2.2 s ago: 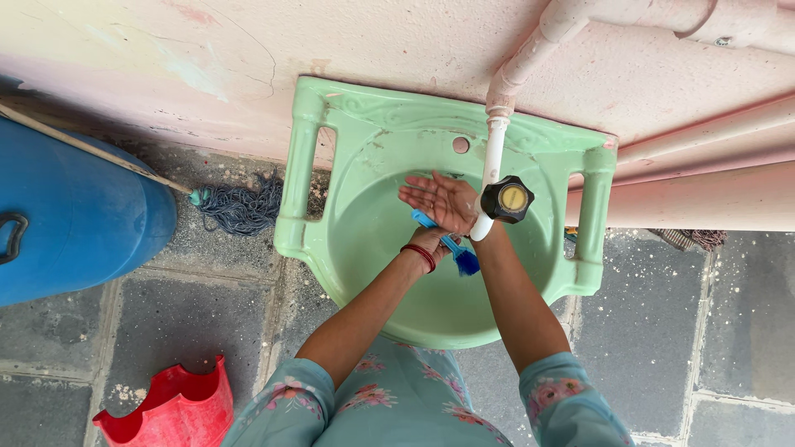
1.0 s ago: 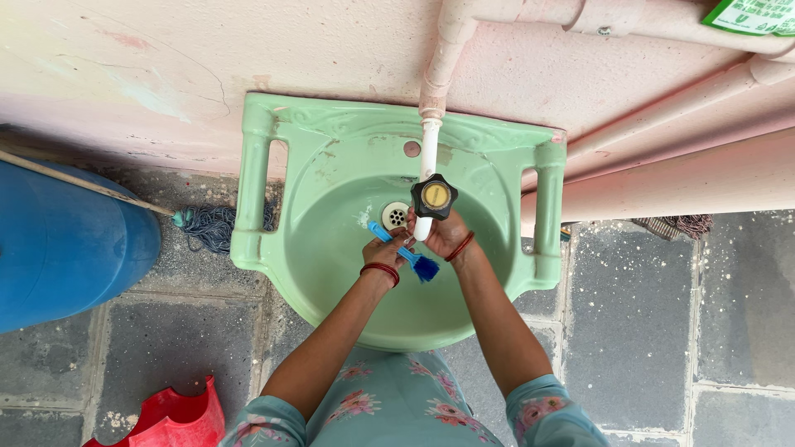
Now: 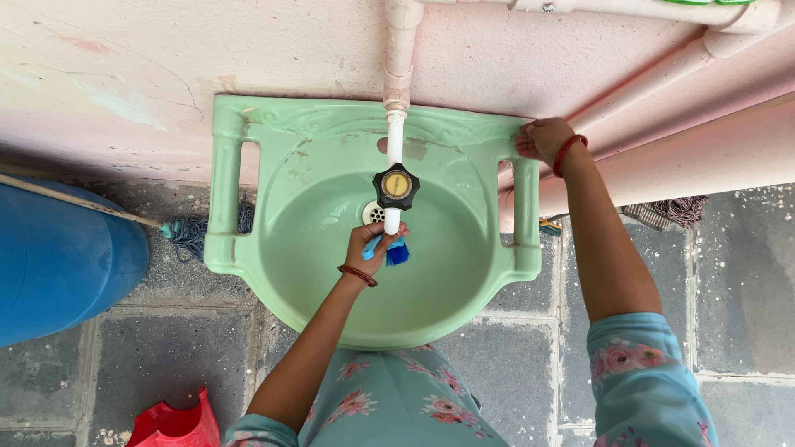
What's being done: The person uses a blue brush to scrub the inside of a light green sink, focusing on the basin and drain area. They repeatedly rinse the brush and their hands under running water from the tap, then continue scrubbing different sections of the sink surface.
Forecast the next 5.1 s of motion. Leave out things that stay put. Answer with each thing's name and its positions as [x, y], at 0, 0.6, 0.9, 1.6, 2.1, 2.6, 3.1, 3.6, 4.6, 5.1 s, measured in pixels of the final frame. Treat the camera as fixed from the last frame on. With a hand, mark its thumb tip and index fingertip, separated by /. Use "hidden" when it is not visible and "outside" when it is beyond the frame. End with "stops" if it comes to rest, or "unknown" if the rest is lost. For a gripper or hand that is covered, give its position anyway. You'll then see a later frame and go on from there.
blue scrub brush: [385, 247] [341, 253] [379, 236] [354, 253] [346, 243] [358, 248] [350, 247] [387, 237] [364, 243] [371, 238]
left hand: [399, 230]/[404, 227] [356, 230]/[361, 222] [376, 224]/[381, 217] [357, 239]/[358, 231] [346, 231]/[344, 226] [357, 236]/[355, 228] [344, 238]/[342, 227] [384, 218]/[389, 218] [363, 227]/[363, 217] [373, 221]/[370, 216]
right hand: [525, 128]/[517, 132] [376, 204]/[387, 215] [440, 143]/[449, 151] [407, 201]/[398, 208] [379, 173]/[376, 180] [470, 155]/[464, 168] [365, 199]/[372, 208] [450, 139]/[468, 147] [397, 205]/[385, 213] [372, 178]/[380, 188]

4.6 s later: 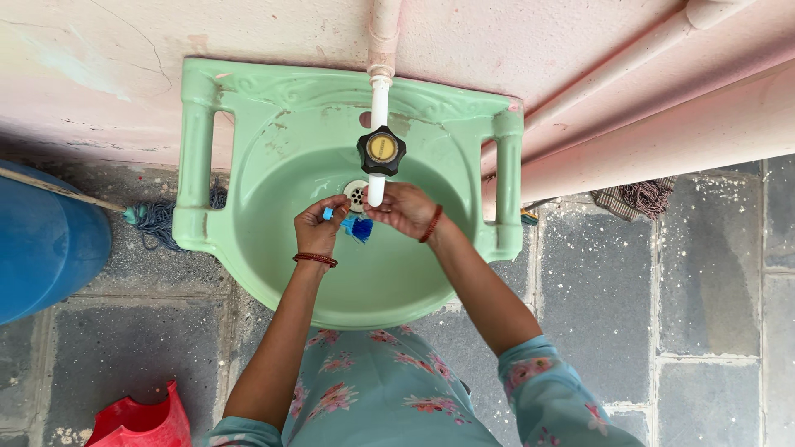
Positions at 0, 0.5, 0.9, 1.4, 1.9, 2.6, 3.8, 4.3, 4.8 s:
blue scrub brush: [347, 223] [354, 220] [375, 215] [365, 219] [355, 222] [377, 215] [361, 217] [372, 221] [332, 218]
left hand: [346, 208]/[345, 197] [356, 202]/[353, 197] [375, 199]/[378, 189] [366, 204]/[364, 194] [357, 202]/[352, 200] [380, 201]/[377, 194] [358, 199]/[360, 194] [368, 196]/[374, 195] [327, 214]/[324, 193]
right hand: [380, 184]/[367, 193] [354, 156]/[362, 166] [476, 97]/[476, 110] [512, 198]/[505, 206] [358, 172]/[358, 182] [521, 118]/[512, 134] [374, 167]/[376, 176] [472, 109]/[465, 117] [345, 172]/[350, 186]

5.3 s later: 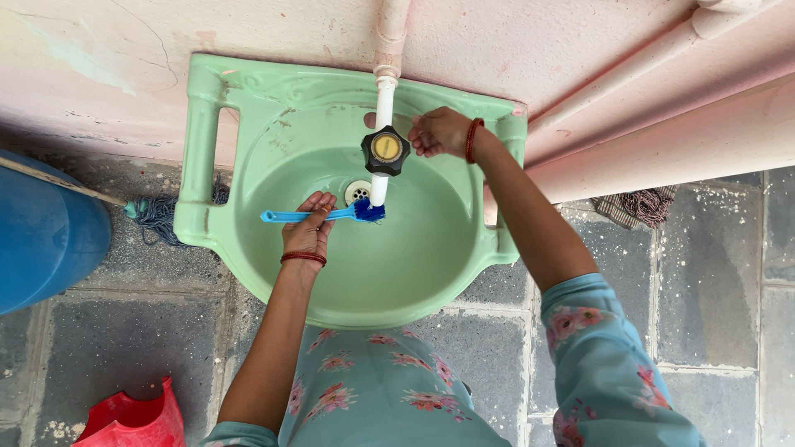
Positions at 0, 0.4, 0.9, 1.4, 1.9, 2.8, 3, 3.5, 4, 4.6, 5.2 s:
blue scrub brush: [325, 215] [314, 212] [328, 202] [392, 217] [365, 214] [336, 206] [325, 201] [322, 198] [339, 198] [328, 203] [391, 204]
left hand: [327, 208]/[320, 195] [314, 204]/[306, 190] [325, 187]/[325, 180] [395, 198]/[397, 199] [367, 194]/[372, 190] [336, 196]/[341, 182] [326, 196]/[328, 177] [328, 194]/[326, 173] [339, 191]/[342, 178] [332, 199]/[331, 181] [394, 187]/[398, 180]
right hand: [415, 120]/[416, 138] [445, 208]/[440, 220] [354, 170]/[367, 182] [515, 212]/[507, 223] [435, 191]/[422, 200] [500, 213]/[490, 222] [459, 202]/[447, 210] [363, 156]/[373, 170] [507, 206]/[501, 221] [400, 189]/[386, 199] [441, 203]/[454, 216]

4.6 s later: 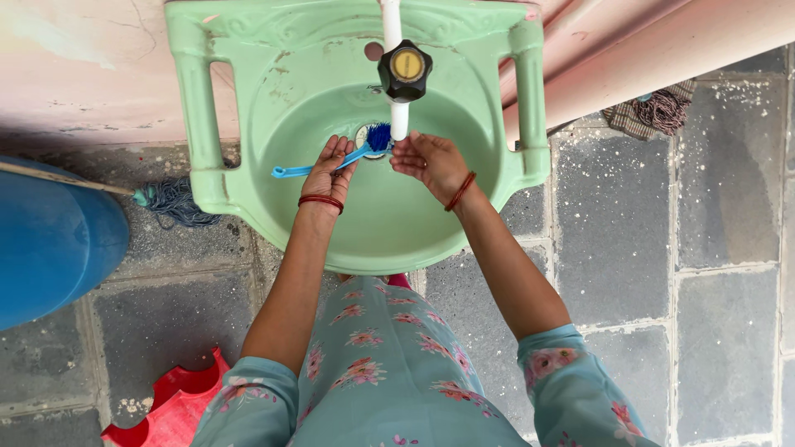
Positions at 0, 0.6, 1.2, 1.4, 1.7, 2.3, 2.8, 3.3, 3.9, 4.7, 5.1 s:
blue scrub brush: [338, 161] [406, 152] [400, 155] [383, 154] [345, 154] [398, 154] [330, 137] [390, 146] [383, 143] [389, 149] [395, 145]
left hand: [342, 157]/[337, 138] [408, 133]/[410, 125] [410, 138]/[416, 129] [392, 136]/[398, 126] [341, 135]/[349, 122] [408, 136]/[409, 130] [327, 119]/[335, 101] [400, 129]/[402, 123] [395, 126]/[396, 116] [405, 129]/[409, 129] [405, 124]/[414, 125]
right hand: [416, 133]/[402, 146] [461, 143]/[477, 154] [460, 216]/[463, 224] [423, 181]/[415, 193] [370, 99]/[368, 104] [480, 201]/[474, 216] [383, 104]/[374, 117] [485, 134]/[488, 149] [398, 194]/[388, 200] [516, 153]/[507, 167] [440, 235]/[434, 232]

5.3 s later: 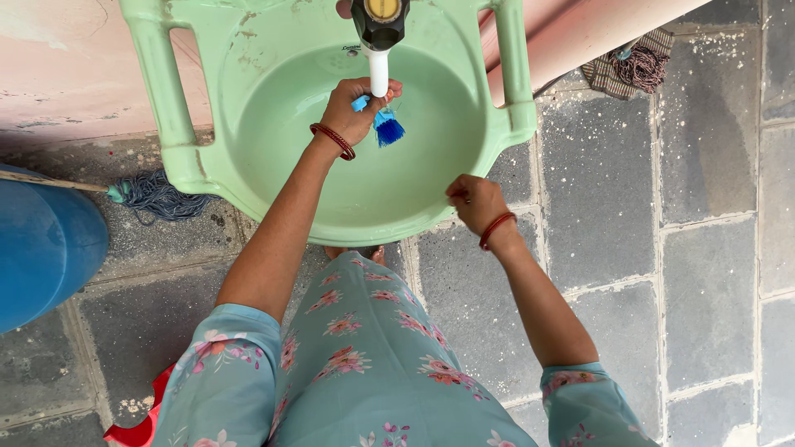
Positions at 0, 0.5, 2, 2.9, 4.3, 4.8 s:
blue scrub brush: [379, 117] [369, 113] [353, 99] [392, 110] [232, 127] [220, 123]
left hand: [385, 94]/[398, 89] [377, 91]/[386, 83] [357, 79]/[363, 69] [397, 94]/[397, 89] [222, 123]/[240, 90] [212, 103]/[229, 81]
right hand: [447, 203]/[448, 194] [379, 231]/[379, 232] [333, 184]/[322, 189] [449, 182]/[445, 197] [287, 189]/[284, 203] [382, 63]/[385, 78]

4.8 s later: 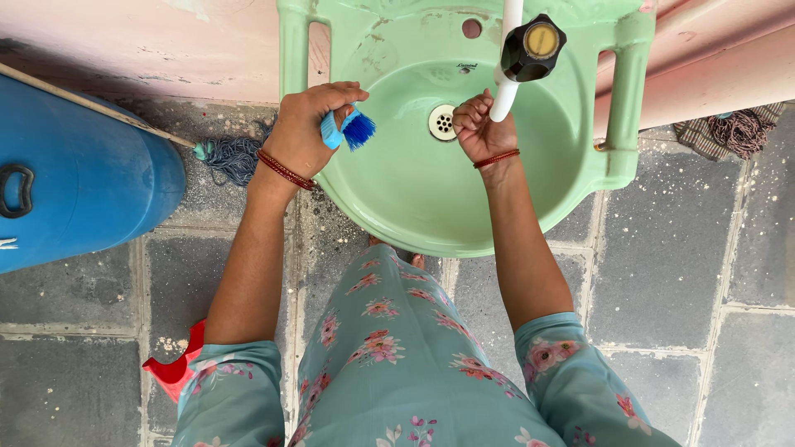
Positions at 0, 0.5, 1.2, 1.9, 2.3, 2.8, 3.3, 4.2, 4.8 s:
blue scrub brush: [345, 127] [316, 116] [322, 122] [322, 134] [348, 138] [362, 127] [355, 123] [474, 147] [418, 165]
left hand: [343, 107]/[364, 91] [315, 108]/[330, 73] [311, 109]/[323, 94] [316, 120]/[325, 107] [340, 128]/[355, 109] [356, 116]/[366, 96] [348, 113]/[352, 93] [479, 126]/[481, 123] [414, 154]/[421, 142]
right hand: [488, 91]/[489, 105] [329, 131]/[321, 141] [471, 84]/[482, 98] [450, 122]/[448, 133] [458, 136]/[456, 136] [451, 108]/[442, 98] [436, 145]/[423, 149] [520, 140]/[514, 137] [498, 95]/[503, 106]

